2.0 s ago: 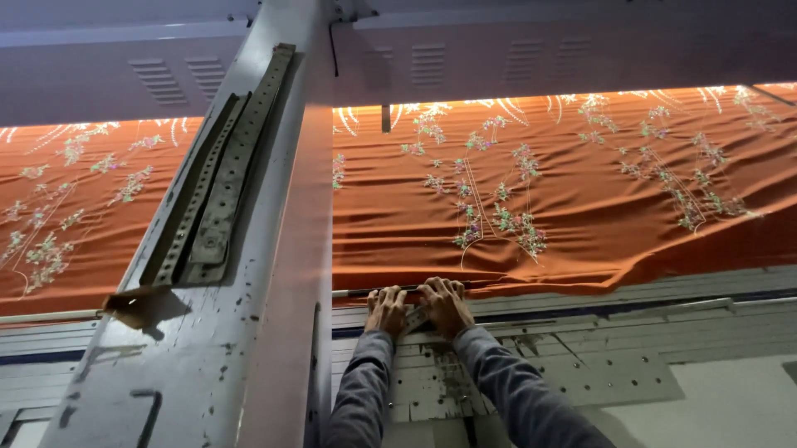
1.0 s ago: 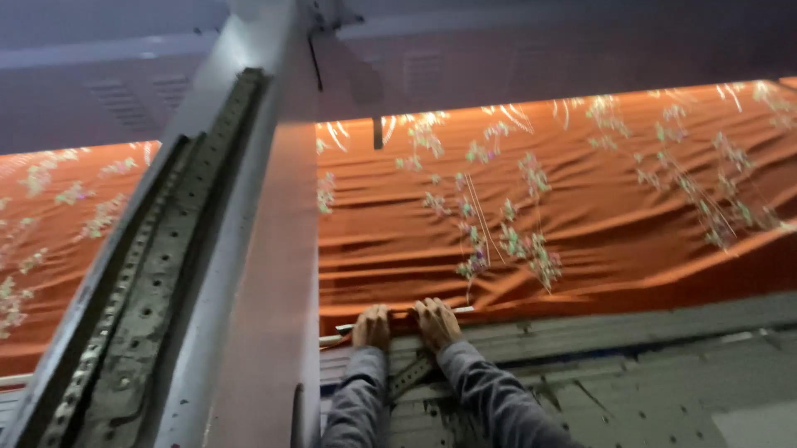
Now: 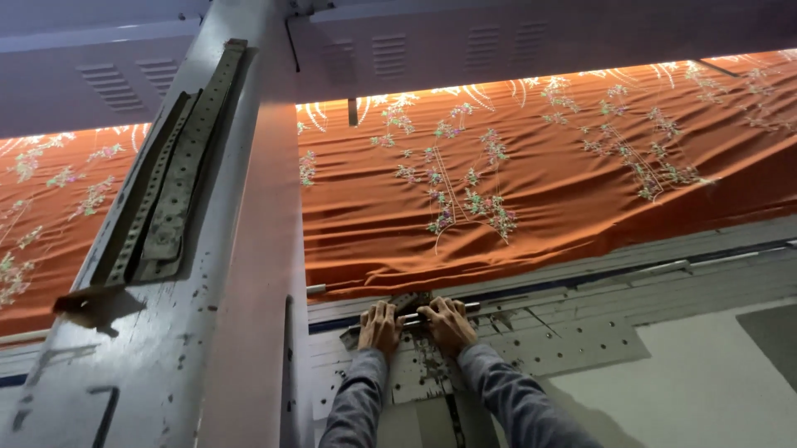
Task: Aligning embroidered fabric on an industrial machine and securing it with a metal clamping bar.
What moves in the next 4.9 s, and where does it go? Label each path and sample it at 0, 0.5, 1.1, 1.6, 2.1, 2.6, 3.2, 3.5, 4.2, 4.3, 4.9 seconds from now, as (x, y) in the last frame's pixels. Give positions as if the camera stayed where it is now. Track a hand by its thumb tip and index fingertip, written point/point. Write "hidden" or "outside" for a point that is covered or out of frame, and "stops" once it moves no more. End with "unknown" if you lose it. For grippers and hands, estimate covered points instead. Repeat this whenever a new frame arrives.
dark metal clamping bar: (413, 317) (425, 311) (437, 316) (437, 316) (437, 316) (437, 316) (437, 316) (437, 316) hidden hidden hidden
left hand: (407, 318)/(395, 309) (416, 322)/(401, 303) (419, 368)/(405, 351) (404, 402)/(383, 390) outside outside outside outside outside outside/(527, 414) (761, 264)/(760, 243)
right hand: (423, 323)/(420, 312) (425, 324)/(423, 300) (420, 369)/(414, 344) (406, 412)/(396, 386) outside outside outside outside outside outside/(584, 420) outside

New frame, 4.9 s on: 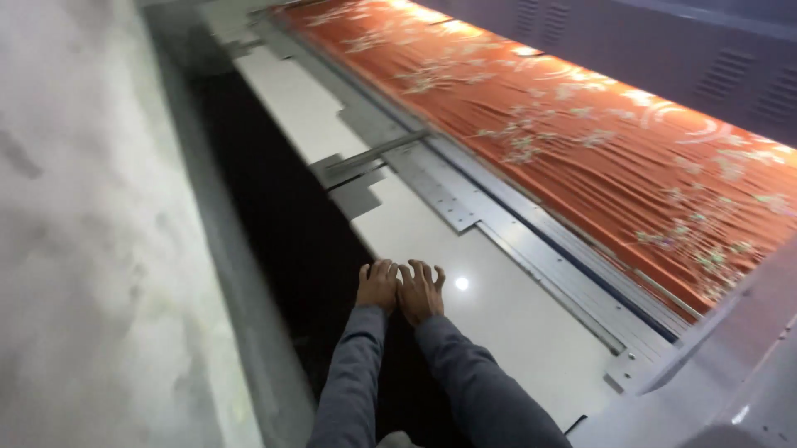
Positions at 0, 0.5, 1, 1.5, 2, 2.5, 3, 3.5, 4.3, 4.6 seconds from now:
cream clamping bar: (161, 229) (161, 229) (161, 229) (161, 229) (597, 304) (589, 301) (591, 299) (589, 298) (569, 314) (559, 319)
left hand: (393, 282)/(397, 265) (466, 330)/(469, 312) (527, 324)/(526, 309) (572, 310)/(574, 296) (581, 314)/(581, 307) (583, 318)/(577, 306) (592, 315)/(580, 306) (589, 306)/(583, 302) (554, 316)/(557, 312) (515, 301)/(514, 287)
right hand: (396, 281)/(401, 268) (480, 325)/(489, 311) (548, 308)/(554, 304) (581, 302)/(580, 291) (587, 301)/(585, 295) (582, 281)/(578, 276) (630, 286)/(626, 285) (586, 283)/(584, 286) (559, 322)/(562, 307) (551, 325)/(561, 306)

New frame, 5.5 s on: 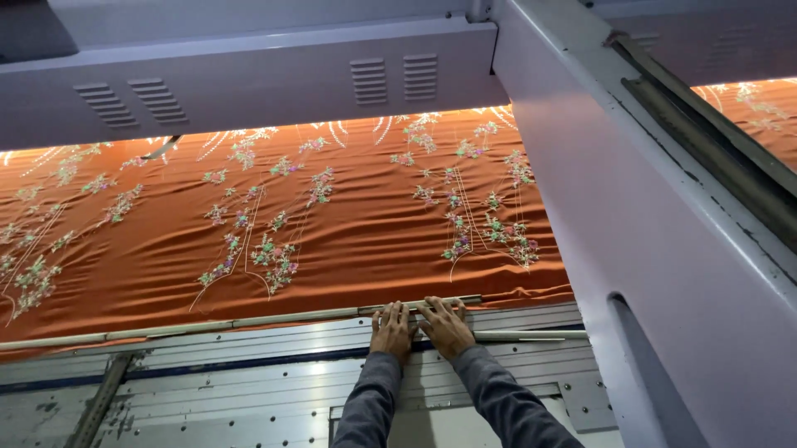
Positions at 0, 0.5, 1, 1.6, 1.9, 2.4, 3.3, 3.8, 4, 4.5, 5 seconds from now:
worn metal clamping bar: (420, 305) (422, 309) (420, 310) (397, 349) stops
left hand: (420, 326)/(406, 306) (409, 310)/(410, 303) (411, 310)/(410, 303) (339, 353)/(330, 333) (289, 362)/(284, 338) (282, 346)/(282, 326) (309, 314)/(305, 313) (302, 331)/(299, 318) (298, 325)/(301, 317) (295, 324)/(299, 320) (297, 326)/(295, 321)
right hand: (415, 324)/(415, 307) (423, 308)/(422, 298) (414, 305)/(416, 296) (372, 362)/(376, 334) (301, 358)/(303, 335) (284, 337)/(290, 337) (297, 320)/(305, 316) (294, 319)/(296, 322) stops

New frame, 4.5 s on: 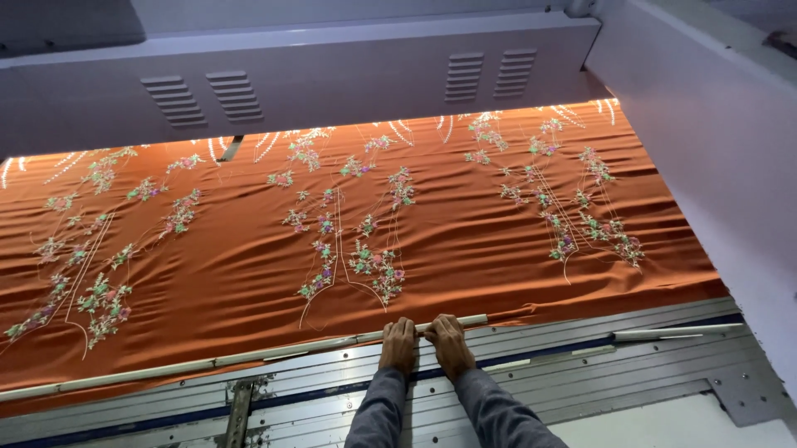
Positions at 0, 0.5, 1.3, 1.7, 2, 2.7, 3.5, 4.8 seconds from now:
cream clamping bar: (422, 327) (423, 327) (420, 324) (417, 329) (424, 328) (415, 376) (408, 382) (408, 382)
left hand: (413, 333)/(416, 329) (417, 335)/(415, 331) (421, 330)/(419, 328) (418, 331)/(411, 331) (404, 335)/(412, 325) (377, 356)/(362, 350) (259, 393)/(249, 376) (294, 350)/(289, 343)
right hand: (424, 331)/(427, 334) (425, 329)/(427, 332) (421, 326)/(422, 330) (422, 330)/(422, 331) (437, 330)/(434, 322) (425, 377)/(418, 371) (262, 403)/(272, 386) (288, 351)/(292, 337)

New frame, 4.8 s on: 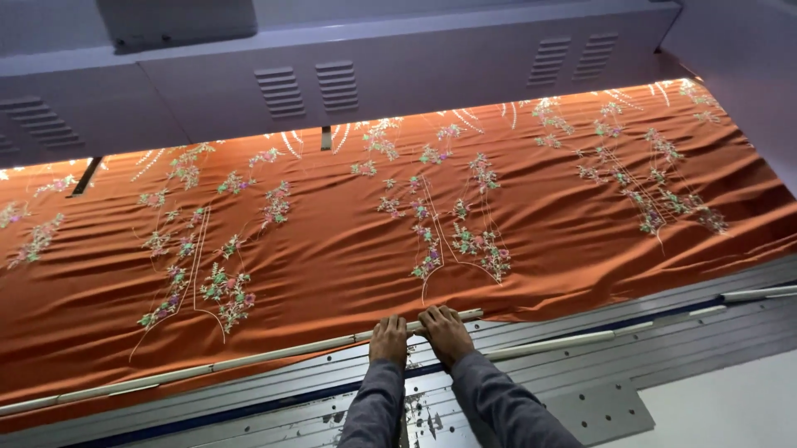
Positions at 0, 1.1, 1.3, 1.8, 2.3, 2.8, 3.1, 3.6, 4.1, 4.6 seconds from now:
cream clamping bar: (418, 326) (413, 352) (434, 355) (453, 357) stops
left hand: (411, 332)/(405, 325) (397, 352)/(393, 337) (373, 366)/(375, 359) (325, 401)/(314, 387) (250, 429)/(242, 414) (261, 394)/(258, 375) (265, 396)/(269, 377) (308, 360)/(305, 341) (303, 360)/(295, 354) (296, 356)/(294, 352)
right hand: (419, 331)/(418, 318) (422, 357)/(407, 349) (458, 365)/(429, 352) (386, 399)/(377, 374) (293, 436)/(286, 412) (277, 399)/(272, 382) (272, 397)/(259, 378) (291, 356)/(301, 344) (280, 363)/(282, 356) (270, 359)/(277, 359)

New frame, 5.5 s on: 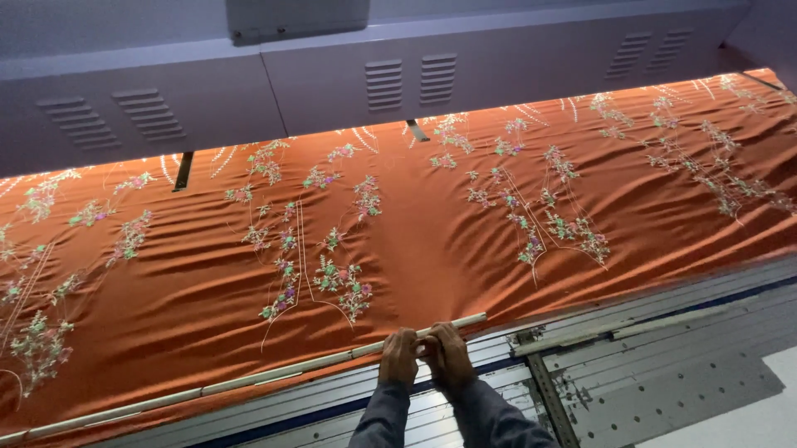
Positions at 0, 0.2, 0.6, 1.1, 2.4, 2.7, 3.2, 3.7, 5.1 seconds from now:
cream clamping bar: (421, 335) (422, 342) (424, 340) (428, 390) (433, 396) stops
cream clamping bar: (279, 372) (279, 372) (279, 372) (279, 372) (279, 372) (292, 372) (286, 373) (288, 374) outside
left hand: (413, 338)/(415, 343) (423, 339)/(417, 337) (407, 343)/(420, 334) (414, 386)/(412, 375) (291, 401)/(289, 383) (292, 381)/(293, 365) (295, 371)/(284, 351) (286, 373)/(284, 366) (200, 410)/(208, 404)
right hand: (424, 342)/(421, 346) (431, 338)/(428, 340) (434, 343)/(430, 332) (445, 377)/(441, 378) (305, 398)/(307, 385) (299, 381)/(304, 365) (286, 382)/(298, 360) (310, 371)/(305, 361) outside/(288, 426)

